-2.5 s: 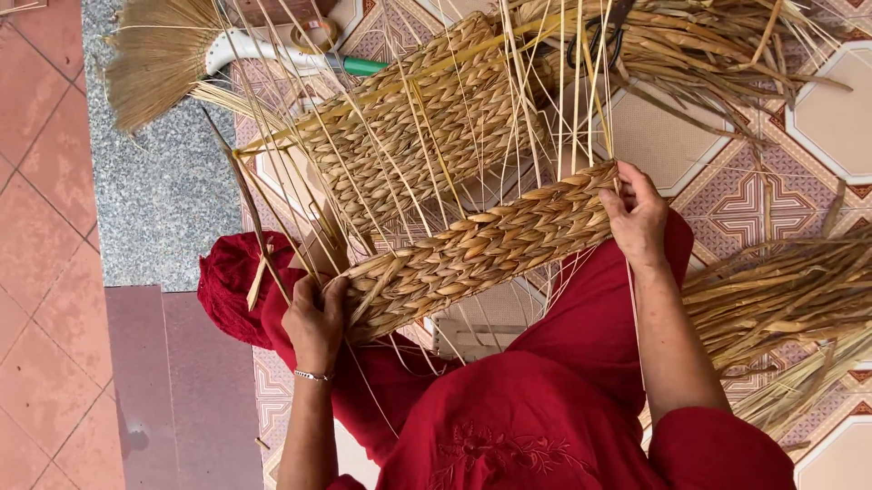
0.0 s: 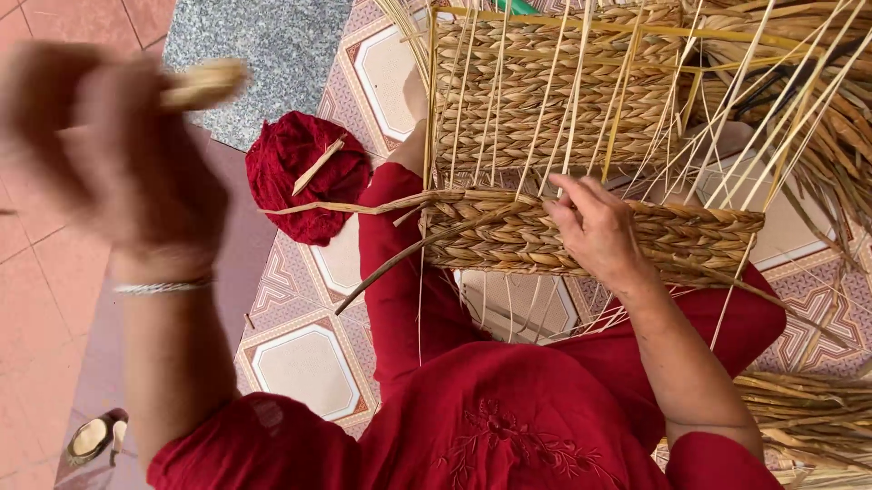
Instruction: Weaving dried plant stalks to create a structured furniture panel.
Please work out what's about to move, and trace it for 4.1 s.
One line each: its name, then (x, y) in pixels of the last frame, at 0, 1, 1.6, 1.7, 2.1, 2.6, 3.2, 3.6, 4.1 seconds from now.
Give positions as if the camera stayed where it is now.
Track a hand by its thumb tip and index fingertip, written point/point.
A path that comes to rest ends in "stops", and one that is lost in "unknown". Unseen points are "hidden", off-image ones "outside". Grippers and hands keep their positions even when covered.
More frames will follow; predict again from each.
bunch of dried weaving stalks: (409, 203) (368, 207) (360, 199) (393, 195) (389, 205) (418, 245) (384, 243) (345, 194) (434, 112)
left hand: (257, 95)/(261, 72) (498, 218)/(504, 200) (440, 181)/(450, 155) (476, 197)/(484, 173) (500, 174)/(486, 178) (458, 207)/(448, 172) (441, 243)/(441, 228) (439, 205)/(439, 190) (433, 235)/(438, 221)
right hand: (549, 207)/(552, 183) (521, 190)/(529, 184) (502, 211)/(498, 193) (508, 204)/(504, 190) (521, 198)/(523, 185) (497, 206)/(496, 197) (493, 188)/(484, 183) (486, 221)/(484, 198) (500, 190)/(501, 187)

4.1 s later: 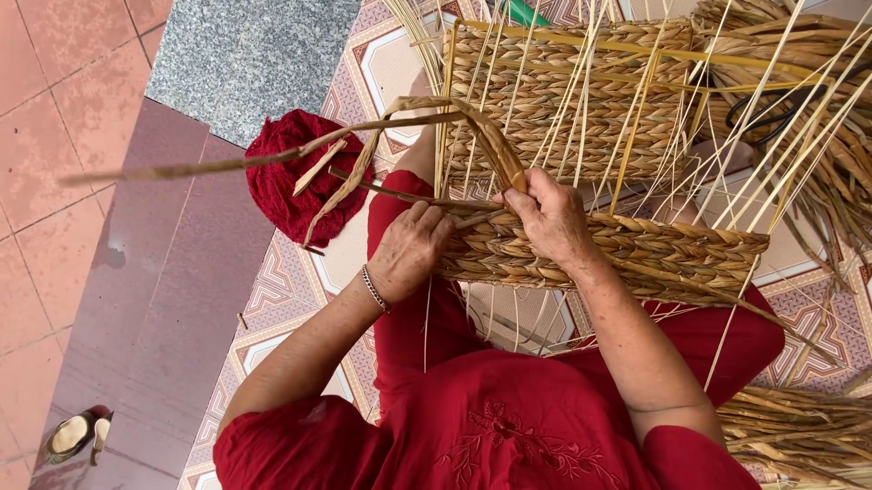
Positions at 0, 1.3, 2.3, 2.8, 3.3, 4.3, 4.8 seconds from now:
bunch of dried weaving stalks: (450, 112) (331, 179) (399, 197) (417, 176) (368, 212) (429, 260) (433, 233)
left hand: (440, 236)/(447, 221) (434, 202)/(422, 179) (425, 236)/(423, 227) (432, 177)/(408, 159) (466, 182)/(458, 191) (442, 193)/(438, 173) (394, 216)/(411, 207)
right hand: (510, 194)/(511, 192) (485, 206)/(487, 202) (497, 187)/(517, 167) (489, 205)/(490, 196) (493, 200)/(491, 188) (611, 269)/(622, 252) (489, 247)/(493, 234)

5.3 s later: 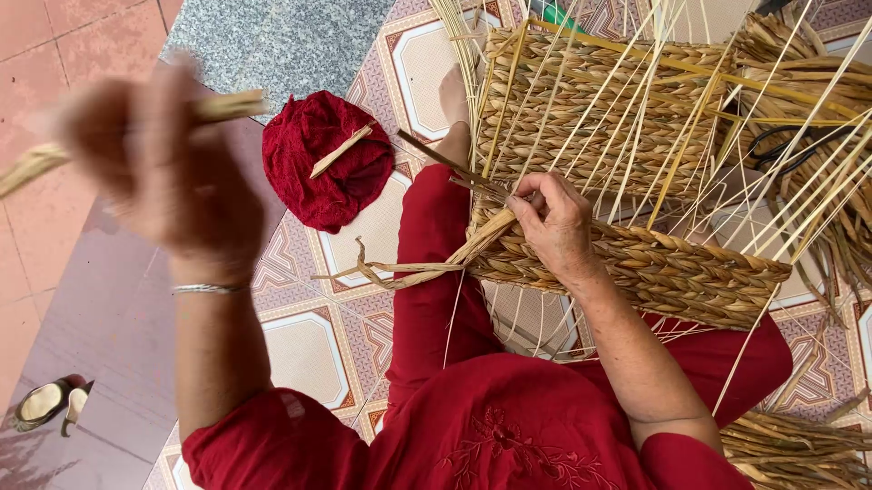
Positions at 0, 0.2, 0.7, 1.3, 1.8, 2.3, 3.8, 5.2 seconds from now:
bunch of dried weaving stalks: (443, 261) (444, 257) (414, 193) (440, 198) (483, 88) (474, 107) (456, 152) (439, 186)
left hand: (320, 99)/(308, 71) (482, 178)/(468, 165) (516, 208)/(501, 196) (427, 220)/(440, 201) (495, 161)/(489, 151) (449, 174)/(439, 158) (418, 153)/(420, 129) (420, 147)/(425, 152)
right hand: (513, 198)/(521, 187) (515, 206)/(523, 198) (521, 198)/(527, 191) (500, 195)/(495, 177) (513, 191)/(518, 184) (518, 181)/(523, 175) (491, 188)/(494, 180) (506, 176)/(511, 146)

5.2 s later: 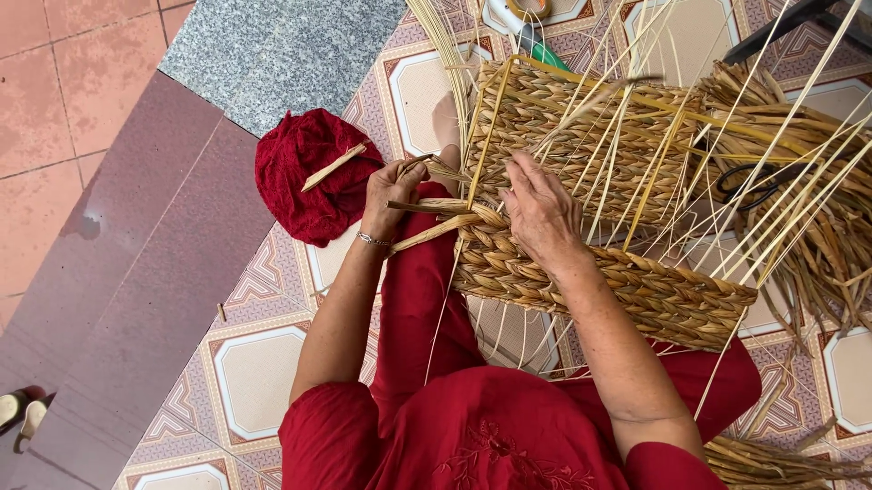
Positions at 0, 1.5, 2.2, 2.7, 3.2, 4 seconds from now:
woven stalk panel on wire frame: (599, 253) (596, 251) (599, 253) (592, 250) (586, 242) (581, 240)
bunch of dried weaving stalks: (436, 204) (558, 201) (592, 195) (572, 207) (529, 127) (401, 169)
left hand: (421, 166)/(425, 171) (469, 220)/(464, 209) (471, 205)/(473, 193) (454, 186)/(448, 182) (467, 195)/(460, 197) (475, 190)/(473, 180)
right hand: (503, 198)/(509, 170) (531, 196)/(524, 187) (530, 201)/(526, 192) (516, 193)/(509, 186) (438, 148)/(440, 137) (508, 206)/(478, 179)

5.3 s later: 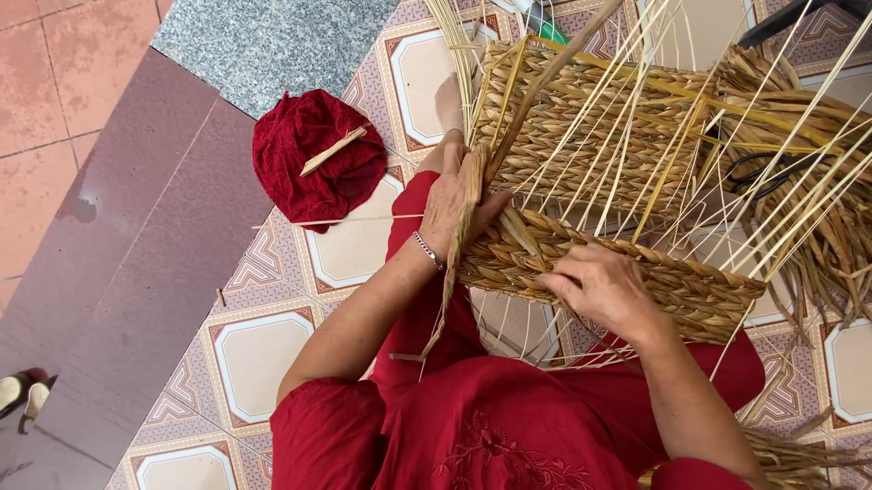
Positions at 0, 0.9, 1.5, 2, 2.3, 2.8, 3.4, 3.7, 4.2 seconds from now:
woven stalk panel on wire frame: (599, 248) (610, 251) (606, 248) (616, 243) (614, 244) (620, 246) (615, 250) stops
bunch of dried weaving stalks: (470, 184) (561, 170) (568, 205) (539, 241) (539, 252) (570, 224) (648, 197) (682, 173) (570, 232)
left hand: (506, 198)/(482, 155) (511, 184)/(505, 172) (508, 203)/(513, 189) (494, 211)/(494, 197) (496, 208)/(489, 191) (516, 191)/(522, 162) (522, 219)/(530, 203) (538, 224)/(525, 208) (529, 214)/(547, 174)
right hand: (547, 276)/(554, 274) (524, 209)/(515, 202) (631, 178)/(722, 151) (528, 200)/(542, 199) (525, 204)/(546, 202) (552, 227)/(547, 210) (560, 185)/(557, 186) (583, 209)/(581, 212) (556, 195)/(562, 209)

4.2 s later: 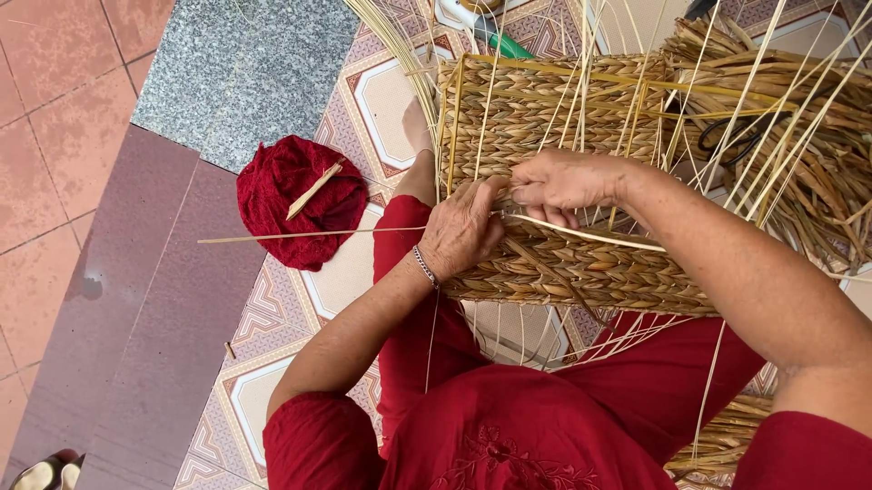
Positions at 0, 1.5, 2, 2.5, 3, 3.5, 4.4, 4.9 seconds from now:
bunch of dried weaving stalks: (538, 231) (562, 212) (570, 212) (562, 201) (538, 220) (550, 226) (554, 238) (561, 263)
left hand: (496, 221)/(504, 180) (483, 179)/(497, 134) (503, 208)/(512, 201) (511, 201)/(507, 191) (503, 208)/(502, 193) (506, 204)/(521, 180) (522, 223)/(550, 186) (529, 212)/(524, 203)
right hand: (519, 197)/(528, 209) (561, 244)/(586, 221) (578, 211)/(574, 205) (570, 204)/(572, 203) (534, 226)/(550, 211) (564, 244)/(568, 228) (580, 180)/(576, 191) (570, 231)/(576, 225)

